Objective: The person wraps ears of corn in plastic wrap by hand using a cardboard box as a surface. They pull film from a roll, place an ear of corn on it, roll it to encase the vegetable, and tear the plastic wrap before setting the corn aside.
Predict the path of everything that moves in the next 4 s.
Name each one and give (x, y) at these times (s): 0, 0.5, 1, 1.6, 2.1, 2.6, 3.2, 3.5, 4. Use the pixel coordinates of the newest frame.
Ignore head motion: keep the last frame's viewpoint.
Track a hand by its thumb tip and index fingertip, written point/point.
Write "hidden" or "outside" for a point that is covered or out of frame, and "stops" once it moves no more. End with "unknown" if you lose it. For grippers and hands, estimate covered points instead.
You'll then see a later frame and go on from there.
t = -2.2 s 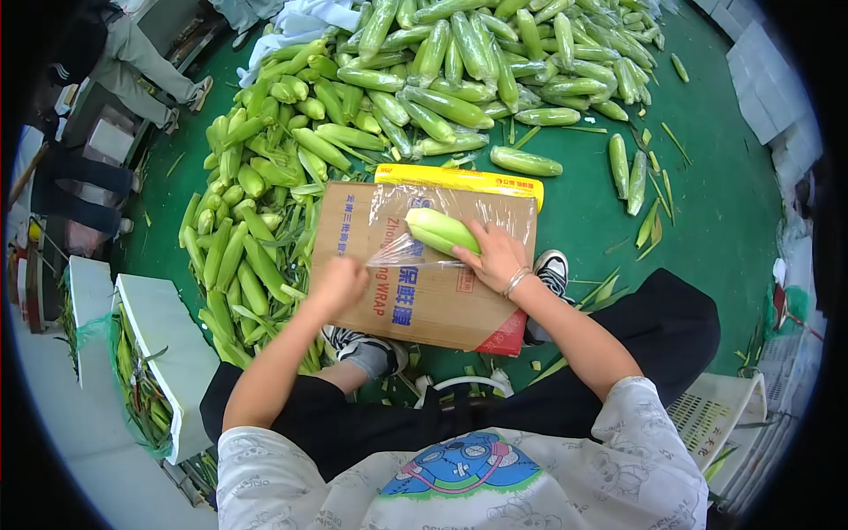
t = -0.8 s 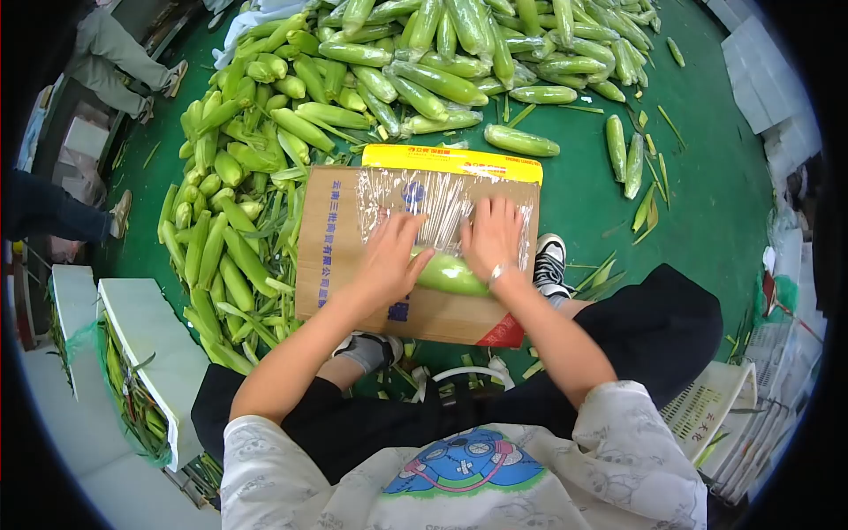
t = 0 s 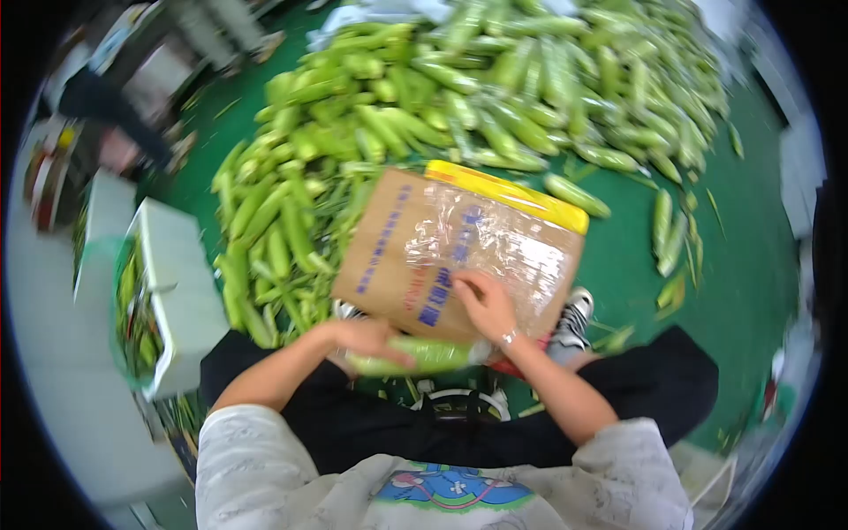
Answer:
pale green ear of corn: (413, 355) (368, 195) hidden hidden hidden hidden hidden hidden hidden
green ear of corn: (297, 236) (297, 236) (284, 217) (490, 270) (480, 231) (448, 320) (497, 302) (409, 393) (387, 353)
left hand: (409, 370)/(392, 362) (335, 210)/(345, 213) (297, 214)/(285, 217) (471, 273)/(507, 260) (431, 266)/(426, 245) (466, 276)/(459, 281) (475, 308)/(474, 270) (419, 376)/(387, 394) (377, 352)/(355, 344)
right hand: (454, 288)/(454, 271) (367, 226)/(375, 237) (472, 148)/(477, 131) (541, 330)/(541, 320) (491, 259)/(508, 233) (453, 347)/(466, 318) (477, 262)/(470, 247) (454, 293)/(464, 254) (418, 338)/(421, 347)

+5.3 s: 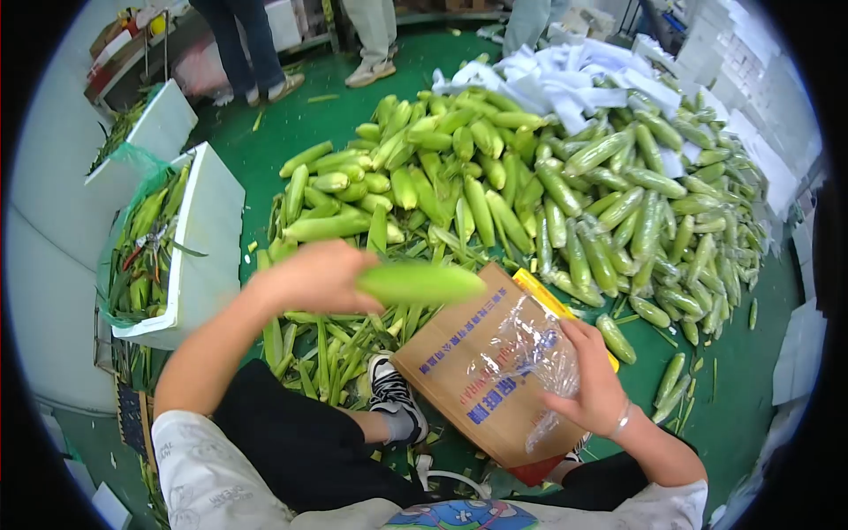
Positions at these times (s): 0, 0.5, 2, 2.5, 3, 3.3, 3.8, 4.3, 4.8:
green ear of corn: (413, 282) (587, 391) (603, 455) (599, 445) (597, 465) (467, 306) (559, 463) (569, 501) (565, 495)
left hand: (375, 313)/(369, 277) (596, 428)/(598, 377) (577, 468)/(606, 417) (575, 457)/(602, 405) (598, 442)/(609, 400) (392, 266)/(471, 257) (579, 433)/(593, 407) (560, 430)/(576, 433) (537, 420)/(554, 433)
right hand: (549, 376)/(564, 328) (584, 452)/(601, 414) (612, 492)/(632, 486) (630, 462)/(640, 453) (631, 463)/(635, 453) (531, 461)/(536, 450) (519, 475)/(554, 445) (576, 476)/(592, 471) (571, 493)/(594, 480)

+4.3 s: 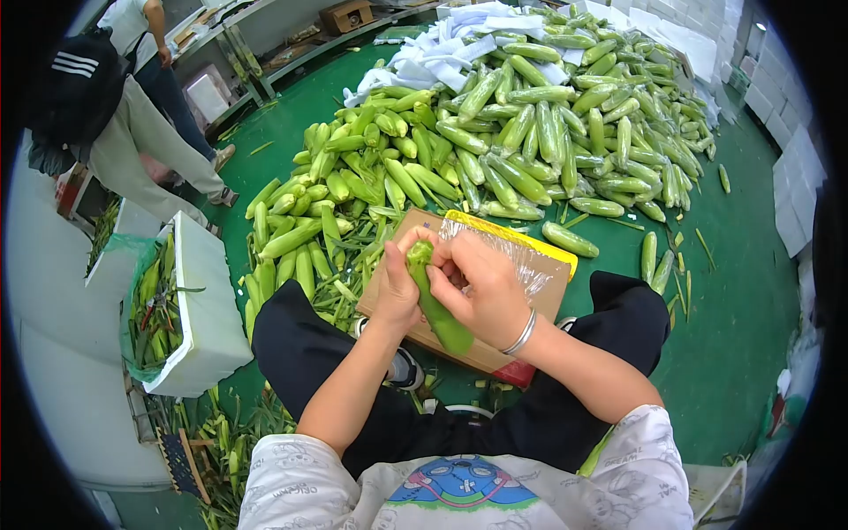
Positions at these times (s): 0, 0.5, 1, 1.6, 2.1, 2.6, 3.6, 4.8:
green ear of corn: (439, 299) (423, 287) (421, 287) (368, 275) (487, 224) (450, 282) (476, 322) (432, 336)
left hand: (380, 227)/(430, 250) (360, 224)/(405, 250) (358, 218)/(393, 247) (301, 214)/(323, 235) (433, 287)/(405, 277) (434, 243)/(438, 249) (462, 327)/(470, 293) (426, 337)/(422, 338)
right hand: (434, 275)/(443, 265) (436, 290)/(448, 272) (450, 284)/(459, 277) (684, 341)/(695, 319) (478, 253)/(503, 224) (457, 305)/(464, 275) (481, 334)/(514, 313) (485, 312)/(472, 316)

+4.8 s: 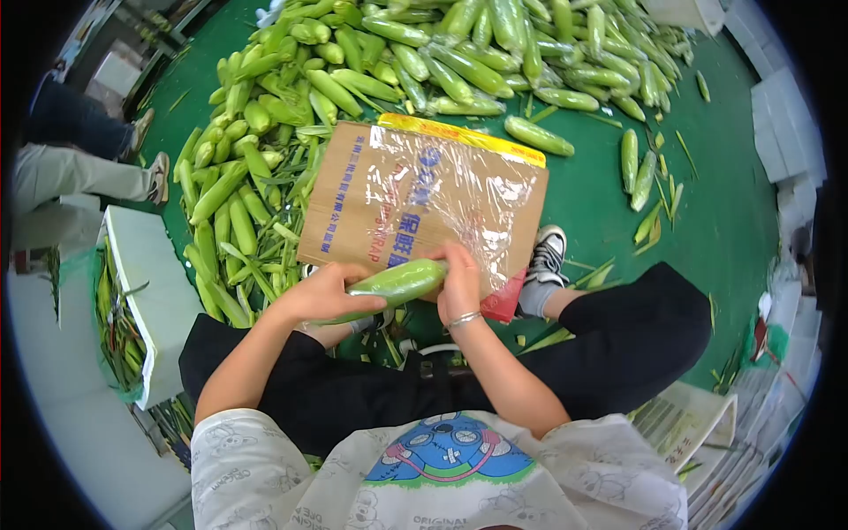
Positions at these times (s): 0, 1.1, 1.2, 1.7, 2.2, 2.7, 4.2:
green ear of corn: (219, 192) (214, 139) (283, 98) (454, 216) (439, 184) (438, 262) (330, 184)
left hand: (378, 297)/(375, 294) (235, 158)/(220, 149) (276, 129)/(267, 101) (437, 224)/(470, 201) (371, 216)/(363, 209) (440, 238)/(436, 225) (307, 181)/(319, 189)
right hand: (448, 244)/(433, 250) (482, 223)/(490, 200) (482, 271)/(495, 248) (514, 250)/(515, 243) (455, 206)/(467, 162) (454, 258)/(464, 237) (328, 228)/(338, 231)

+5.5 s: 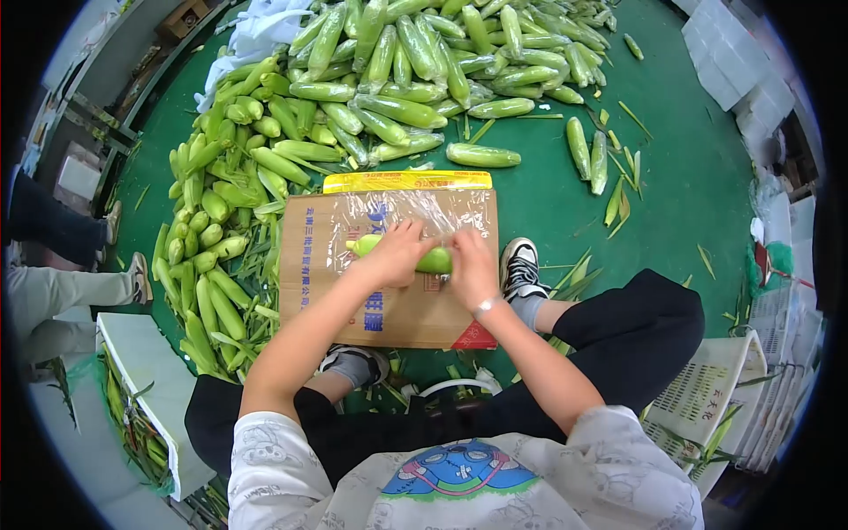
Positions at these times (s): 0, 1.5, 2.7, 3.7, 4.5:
green ear of corn: (404, 253) (402, 302) (394, 423) hidden hidden
green ear of corn: hidden (220, 310) (220, 310) (223, 308) (413, 251)
left hand: (409, 266)/(436, 238) (404, 272)/(394, 274) (385, 413)/(370, 425) (236, 308)/(218, 311) (408, 266)/(432, 237)
right hand: (456, 253)/(455, 245) (404, 309)/(409, 285) (389, 291)/(383, 261) (304, 88)/(316, 72) (456, 251)/(460, 237)

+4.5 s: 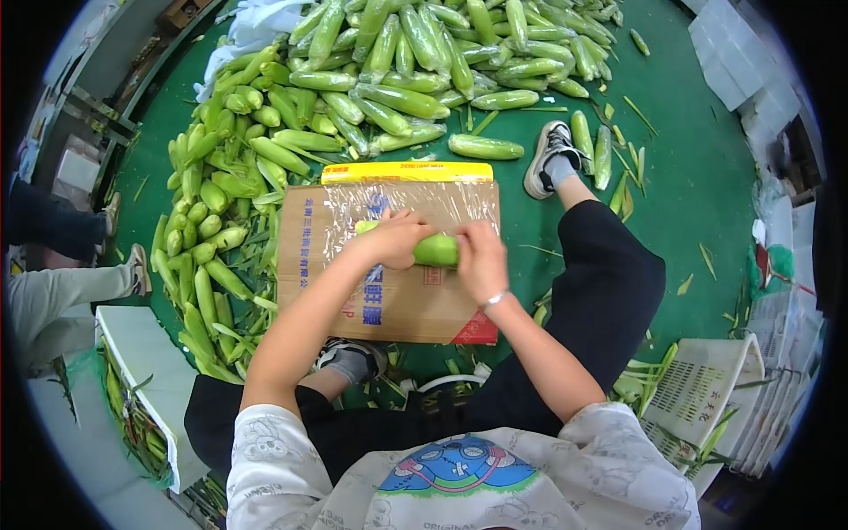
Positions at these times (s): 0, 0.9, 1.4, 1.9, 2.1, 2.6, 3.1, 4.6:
green ear of corn: (413, 245) (398, 294) (414, 306) (377, 319) (358, 278) outside hidden hidden
green ear of corn: (205, 297) (205, 297) (205, 297) (205, 297) (205, 297) (201, 296) (204, 240) (385, 317)
left hand: (408, 260)/(433, 230) (391, 273)/(387, 258) (411, 325)/(396, 292) (371, 331)/(366, 321) (330, 204)/(337, 202) (210, 281)/(196, 287) (206, 244)/(208, 242) (394, 287)/(393, 275)
right hand: (458, 245)/(461, 232) (419, 269)/(433, 257) (384, 269)/(381, 244) (409, 297)/(407, 293) (384, 296)/(375, 307) (350, 11)/(365, 11) (460, 276)/(458, 251) (411, 296)/(422, 280)

